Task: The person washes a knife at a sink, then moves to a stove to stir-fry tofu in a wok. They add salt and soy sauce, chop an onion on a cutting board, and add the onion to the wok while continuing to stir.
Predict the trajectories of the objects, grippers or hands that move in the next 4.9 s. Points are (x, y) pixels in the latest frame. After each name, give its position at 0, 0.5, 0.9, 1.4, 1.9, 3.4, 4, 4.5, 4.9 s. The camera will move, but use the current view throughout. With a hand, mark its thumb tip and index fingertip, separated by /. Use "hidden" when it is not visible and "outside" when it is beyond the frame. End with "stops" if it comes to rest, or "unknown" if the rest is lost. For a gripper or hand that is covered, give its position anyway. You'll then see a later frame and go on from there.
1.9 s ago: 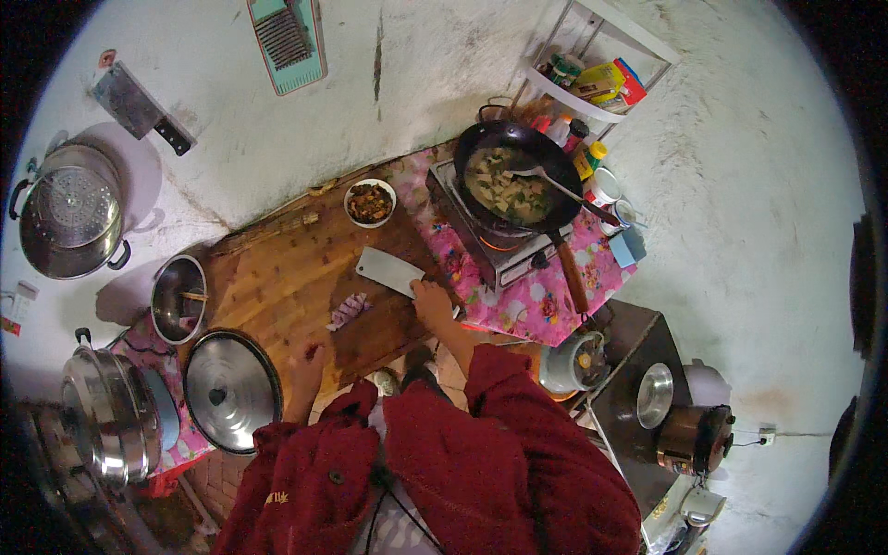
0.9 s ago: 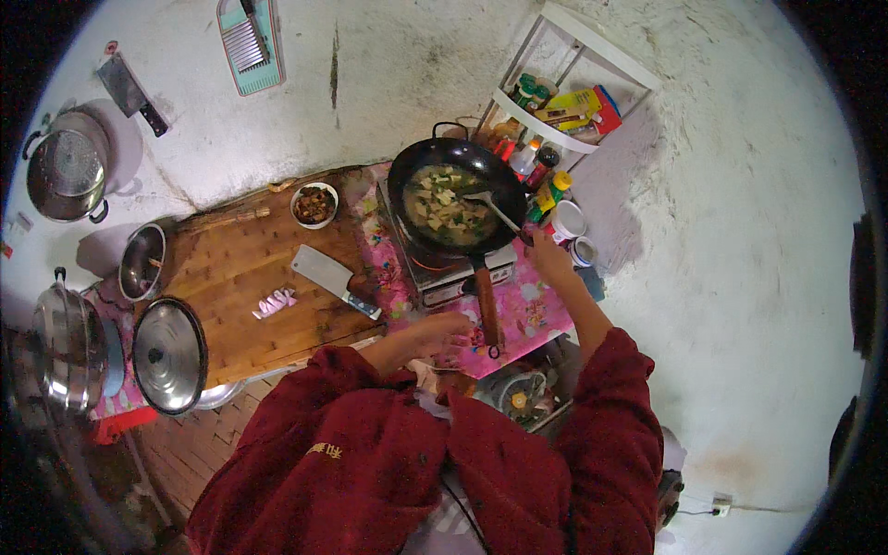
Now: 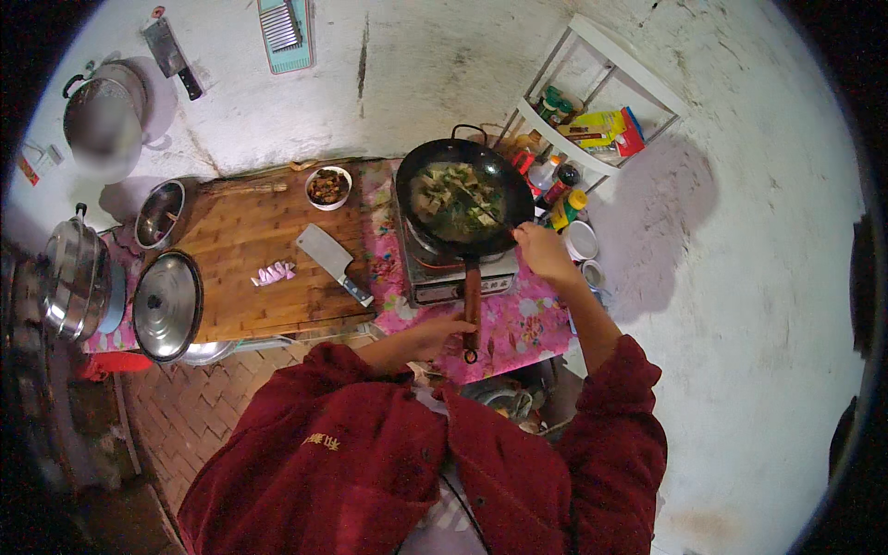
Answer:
metal spatula with wooden handle: (497, 222) (494, 213) (506, 231) (509, 256) (476, 206) (518, 225) (492, 219) (507, 224) (500, 229)
left hand: (472, 326)/(478, 323) (457, 327)/(461, 322) (454, 332)/(463, 327) (482, 322)/(484, 331) (480, 320)/(483, 331) (460, 312)/(463, 316) (408, 321)/(413, 329) (410, 321)/(413, 326) (418, 313)/(422, 317)
right hand: (515, 232)/(523, 237) (501, 218)/(513, 219) (540, 250)/(547, 249) (532, 271)/(542, 268) (495, 219)/(503, 221) (545, 247)/(547, 254) (501, 235)/(507, 225) (520, 251)/(525, 240) (518, 259)/(524, 249)

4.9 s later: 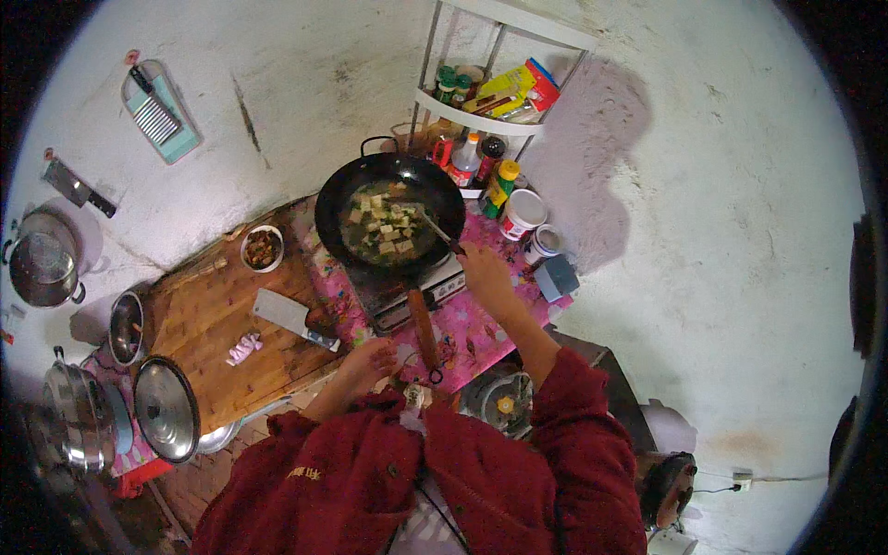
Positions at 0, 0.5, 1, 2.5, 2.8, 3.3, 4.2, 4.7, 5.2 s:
dark soy sauce bottle: (488, 158) (488, 158) (488, 158) (485, 163) (484, 163) (483, 164) (440, 163) (341, 223) (319, 233)
left hand: (382, 345)/(388, 346) (372, 340)/(377, 340) (336, 376)/(341, 378) (343, 396)/(346, 397) (344, 396)/(347, 398) (351, 394)/(354, 396) (423, 223)/(390, 167) (354, 254)/(332, 199) (327, 261)/(307, 207)
right hand: (459, 260)/(463, 246) (450, 261)/(451, 245) (492, 159)/(508, 152) (490, 148)/(504, 136) (489, 153)/(503, 139) (489, 152)/(499, 137) (462, 118)/(473, 89) (372, 177)/(362, 167) (353, 188)/(351, 182)

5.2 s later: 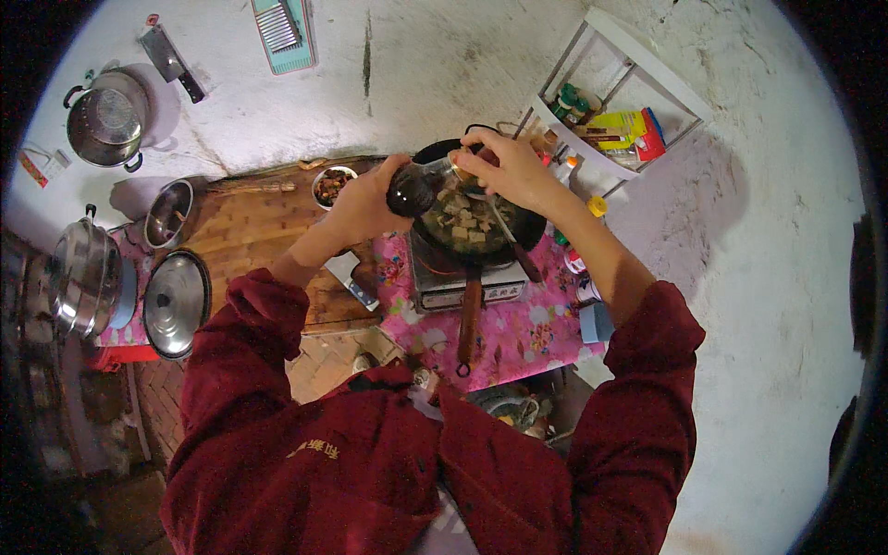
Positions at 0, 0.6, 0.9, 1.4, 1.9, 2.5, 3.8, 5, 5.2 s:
dark soy sauce bottle: (412, 190) (392, 183) (366, 183) (363, 180) (363, 176) (375, 174) (378, 172) stops
left hand: (410, 219)/(410, 161) (397, 208)/(392, 155) (390, 197)/(391, 150) (372, 184)/(394, 151) (377, 183)/(397, 149) (396, 185)/(411, 147) (396, 183)/(417, 149) (396, 172)/(420, 149) (395, 172)/(419, 147)
right hand: (463, 161)/(462, 155) (472, 148)/(457, 144) (483, 160)/(482, 142) (539, 165)/(539, 152) (504, 178)/(510, 164) (479, 173)/(480, 162) (486, 177)/(479, 165) stops

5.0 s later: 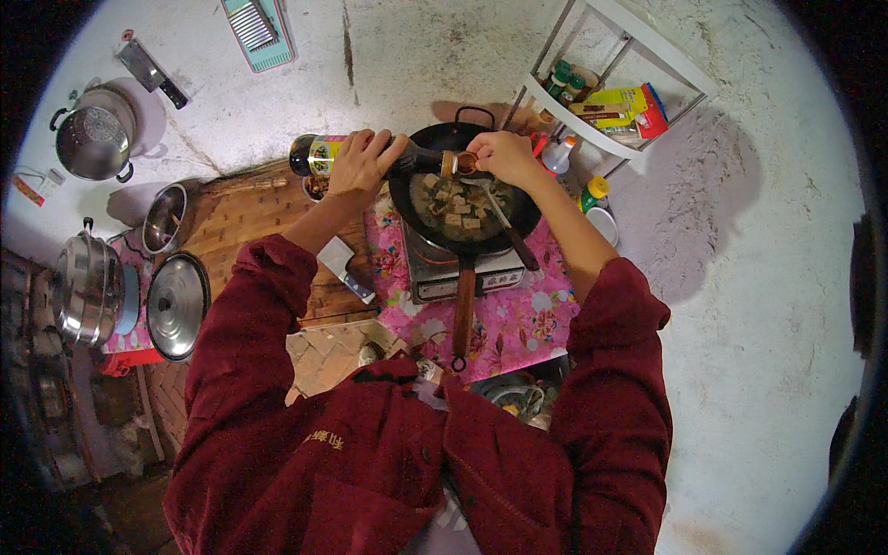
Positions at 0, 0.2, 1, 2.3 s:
dark soy sauce bottle: (364, 157) (362, 158) (383, 141) (389, 124)
left hand: (381, 162)/(403, 136) (379, 162)/(402, 135) (401, 155)/(412, 111) (410, 140)/(418, 95)
right hand: (482, 166)/(474, 154) (482, 163)/(474, 151) (496, 133)/(493, 121) (498, 125)/(500, 107)

